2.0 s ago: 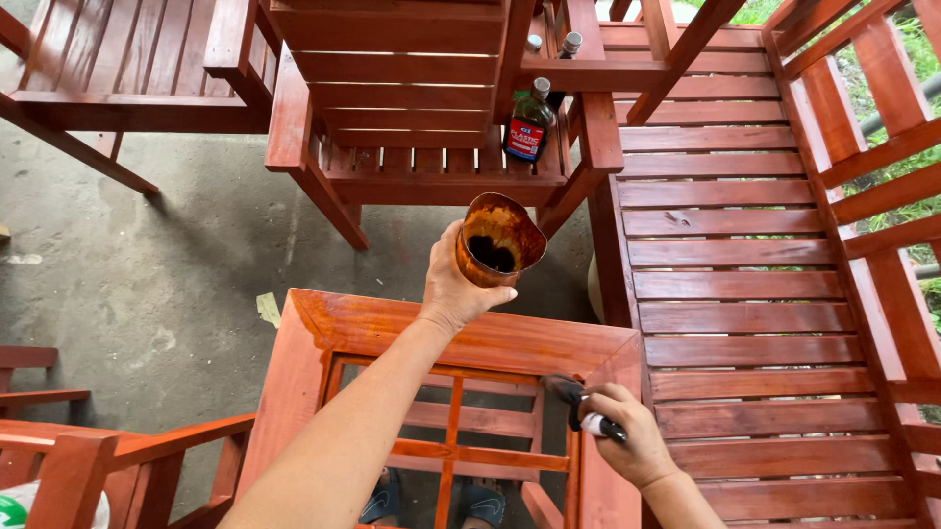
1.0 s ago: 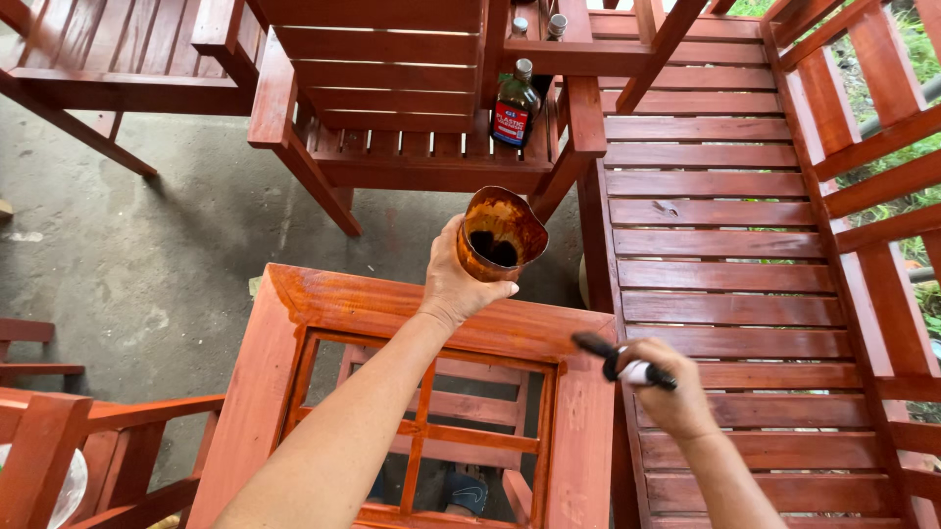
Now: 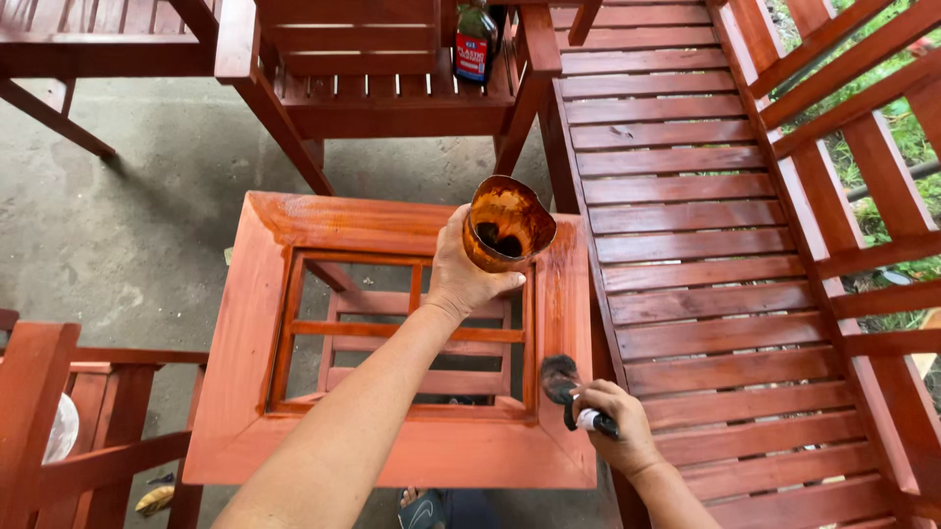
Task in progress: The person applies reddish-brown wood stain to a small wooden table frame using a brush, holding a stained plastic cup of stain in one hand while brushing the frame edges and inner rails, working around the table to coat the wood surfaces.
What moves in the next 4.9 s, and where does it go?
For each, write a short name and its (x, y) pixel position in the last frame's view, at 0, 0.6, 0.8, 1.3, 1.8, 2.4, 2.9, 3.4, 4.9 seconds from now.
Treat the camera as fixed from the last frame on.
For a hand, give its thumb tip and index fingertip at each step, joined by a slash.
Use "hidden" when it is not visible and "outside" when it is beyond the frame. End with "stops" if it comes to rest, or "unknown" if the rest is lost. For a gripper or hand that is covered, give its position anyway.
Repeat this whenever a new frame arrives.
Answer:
stained plastic cup: (507, 225) (504, 237) (498, 244) (502, 257) (515, 289) (525, 298) (501, 284) (493, 271) (536, 309)
black-handled brush with white wrap: (578, 403) (575, 398) (569, 325) (573, 265) (649, 269) (578, 321) (616, 356) (577, 319) (593, 440)
left hand: (522, 279)/(471, 205) (521, 288)/(472, 221) (518, 294)/(464, 227) (522, 303)/(464, 233) (519, 329)/(483, 257) (539, 347)/(512, 273) (512, 333)/(470, 263) (505, 318)/(460, 252) (551, 361)/(503, 289)
right hand: (587, 418)/(582, 415) (594, 401)/(582, 397) (577, 333)/(568, 324) (574, 268)/(569, 262) (638, 283)/(648, 273) (589, 338)/(578, 328) (620, 362)/(620, 358) (580, 343)/(573, 334) (601, 456)/(591, 453)

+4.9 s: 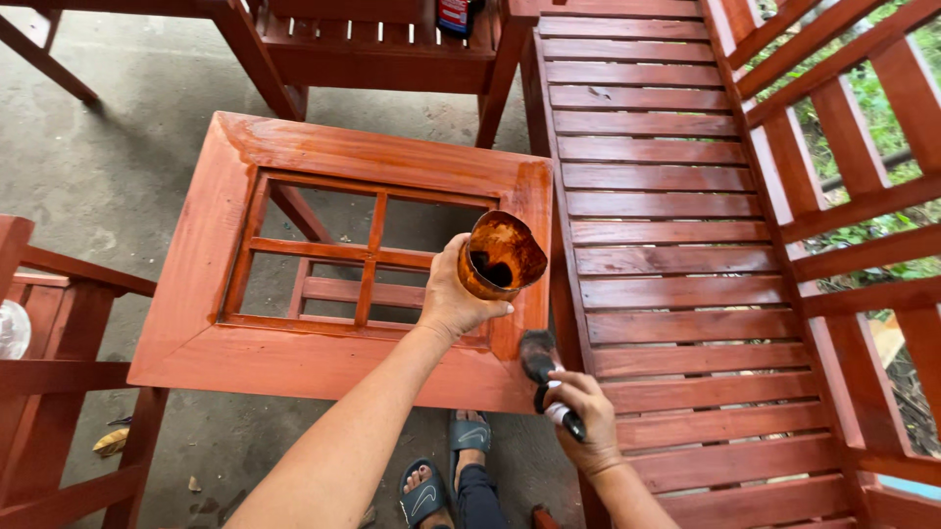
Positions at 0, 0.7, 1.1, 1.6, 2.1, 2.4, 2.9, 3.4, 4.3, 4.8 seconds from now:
stained plastic cup: (501, 256) (509, 254) (466, 227) (454, 183) (460, 203) (449, 221) (457, 235) (472, 241) (484, 246) (465, 211)
black-handled brush with white wrap: (551, 388) (564, 418) (550, 320) (541, 195) (524, 281) (520, 353) (552, 408) (579, 431) (578, 373) (578, 220)
left hand: (513, 307)/(470, 235) (522, 305)/(480, 234) (483, 277)/(433, 213) (477, 229)/(416, 171) (484, 247)/(426, 191) (471, 268)/(413, 211) (482, 284)/(421, 223) (495, 291)/(437, 228) (503, 296)/(446, 231) (484, 255)/(431, 194)
right hand: (558, 404)/(548, 400) (570, 431)/(565, 425) (564, 327)/(556, 319) (550, 200)/(543, 192) (537, 292)/(529, 289) (536, 366)/(525, 362) (570, 430)/(563, 426) (589, 453)/(591, 451) (582, 380)/(581, 374) (582, 226)/(578, 218)

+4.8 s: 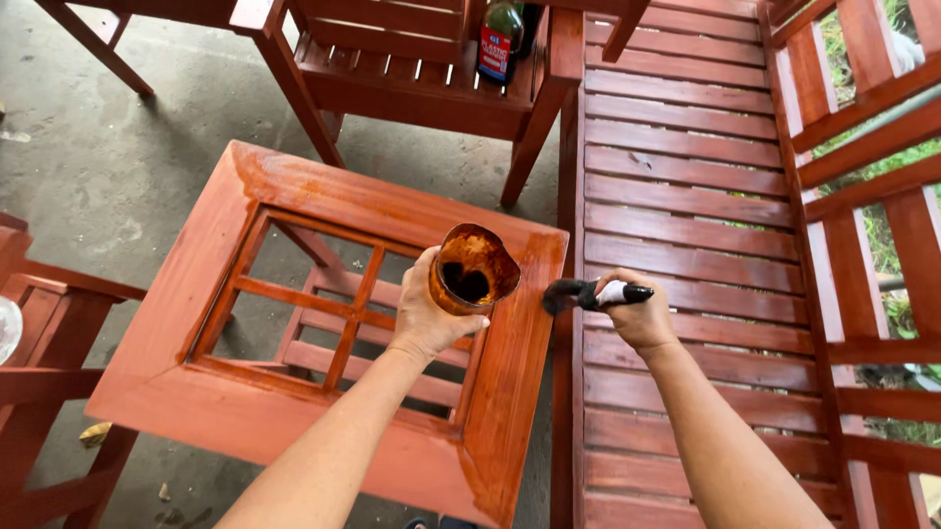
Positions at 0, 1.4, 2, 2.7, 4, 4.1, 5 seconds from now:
stained plastic cup: (472, 270) (488, 291) (456, 248) (464, 237) (415, 215) (413, 212) (399, 209)
black-handled brush with white wrap: (595, 294) (531, 504) (559, 276) (517, 361) (522, 295) (516, 297) (542, 222)
left hand: (485, 321)/(439, 248) (497, 346)/(453, 268) (474, 297)/(417, 229) (482, 288)/(425, 221) (444, 264)/(371, 205) (444, 260)/(366, 201) (431, 255)/(355, 199)
right hand: (599, 301)/(596, 293) (541, 518)/(535, 513) (572, 280)/(559, 272) (536, 377)/(519, 367) (528, 294)/(509, 296) (520, 299)/(503, 298) (532, 233)/(540, 217)

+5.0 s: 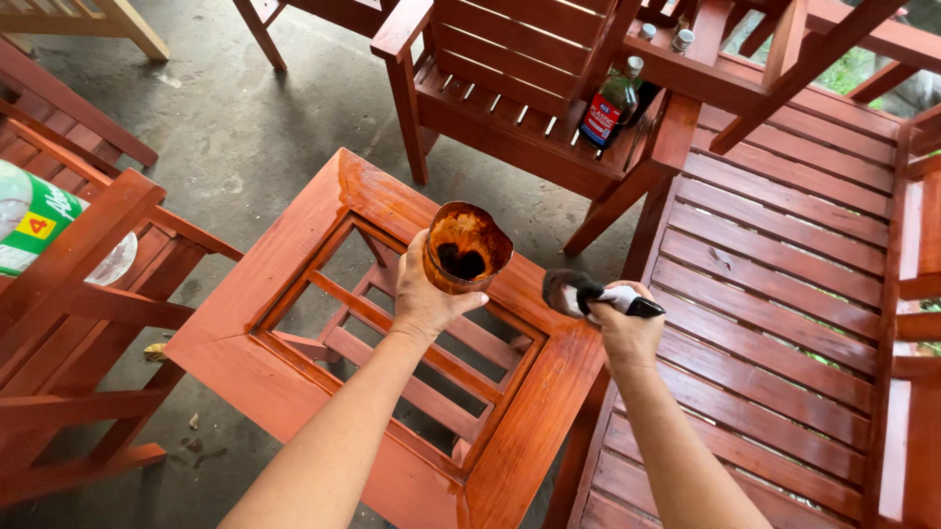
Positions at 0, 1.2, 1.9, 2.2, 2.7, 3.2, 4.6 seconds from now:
stained plastic cup: (466, 248) (512, 254) (560, 272) (542, 287) (519, 268) (522, 283) (497, 306)
black-handled brush with white wrap: (600, 297) (649, 334) (600, 420) (554, 456) (601, 337) (575, 388) (609, 393)
left hand: (483, 299)/(429, 228) (526, 308)/(477, 232) (563, 329)/(528, 244) (542, 344)/(507, 258) (523, 322)/(486, 244) (526, 338)/(489, 255) (500, 360)/(470, 278)
right hand: (587, 304)/(600, 292) (647, 341)/(649, 332) (606, 425)/(603, 421) (562, 465)/(559, 454) (608, 346)/(603, 337) (579, 394)/(574, 390) (615, 402)/(610, 388)

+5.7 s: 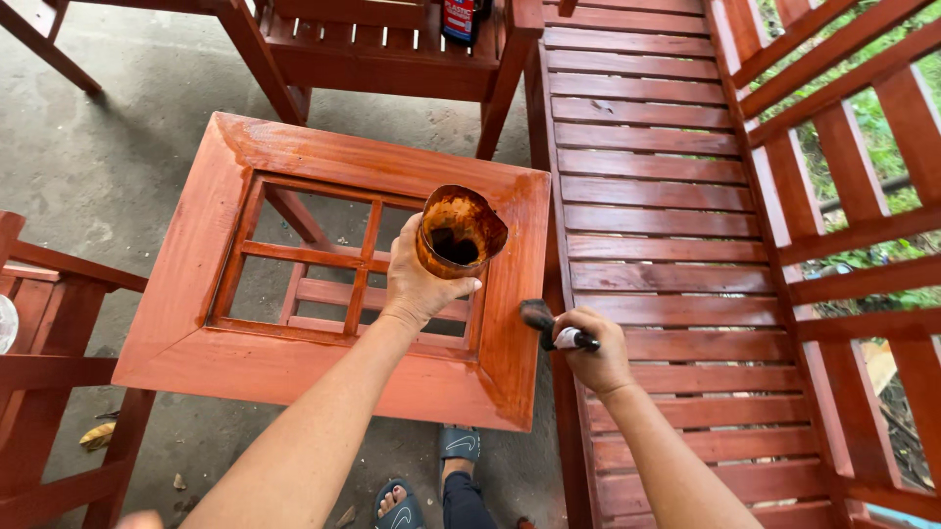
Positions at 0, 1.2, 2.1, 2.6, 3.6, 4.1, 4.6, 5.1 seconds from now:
stained plastic cup: (460, 232) (448, 227) (437, 185) (398, 182) (363, 178) (301, 177) (202, 185) (205, 166)
black-handled brush with white wrap: (556, 329) (524, 315) (580, 185) (524, 193) (571, 204) (426, 181) (299, 155) (313, 154)
left hand: (479, 284)/(429, 215) (466, 279)/(415, 211) (456, 231)/(400, 171) (419, 230)/(361, 169) (387, 223)/(328, 160) (330, 220)/(261, 163) (245, 220)/(156, 172) (241, 208)/(156, 157)
right hand: (567, 336)/(557, 332) (533, 319)/(523, 303) (576, 186)/(584, 179) (518, 192)/(523, 184) (569, 203)/(574, 199) (421, 182)/(427, 176) (295, 159)/(299, 152) (317, 157)/(320, 151)

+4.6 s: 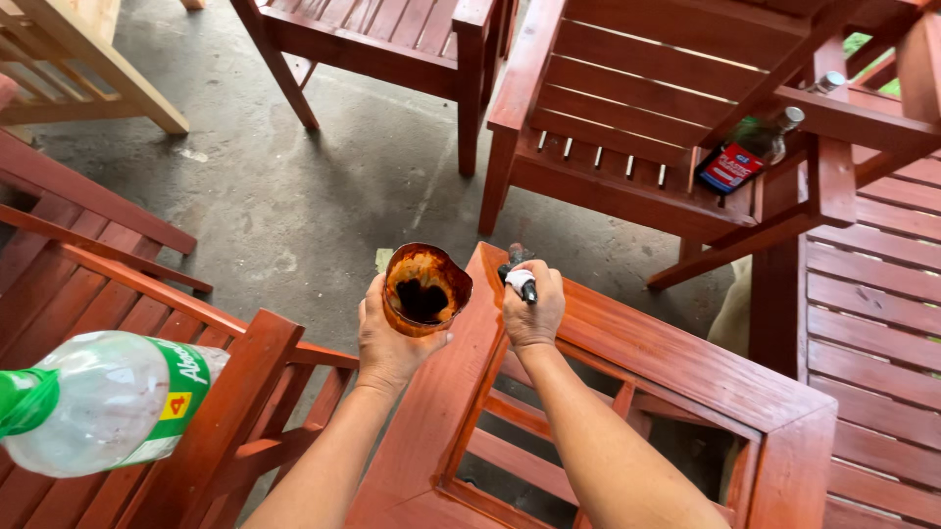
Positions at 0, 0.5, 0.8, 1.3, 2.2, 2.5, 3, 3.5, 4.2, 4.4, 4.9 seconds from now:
stained plastic cup: (425, 289) (434, 273) (504, 279) (552, 301) (433, 246) (456, 249) (562, 288) (567, 282) (465, 237) (451, 232) (488, 240)
black-handled brush with white wrap: (518, 275) (532, 277) (652, 338) (805, 414) (505, 311) (531, 319) (703, 405) (793, 438) (542, 324) (524, 313) (602, 316)
left hand: (453, 334)/(389, 269) (455, 322)/(394, 256) (523, 332)/(465, 257) (569, 357)/(513, 275) (453, 299)/(397, 219) (472, 303)/(420, 223) (575, 344)/(526, 257) (580, 338)/(530, 253) (478, 289)/(431, 211) (469, 283)/(417, 205) (500, 292)/(452, 216)
right hand: (512, 277)/(519, 272) (535, 280)/(541, 276) (652, 343)/(660, 341) (805, 414)/(810, 416) (494, 314)/(501, 312) (529, 320)/(536, 317) (703, 409)/(713, 410) (788, 432)/(796, 440) (538, 323)/(543, 323) (520, 313)/(526, 310) (604, 317)/(613, 313)

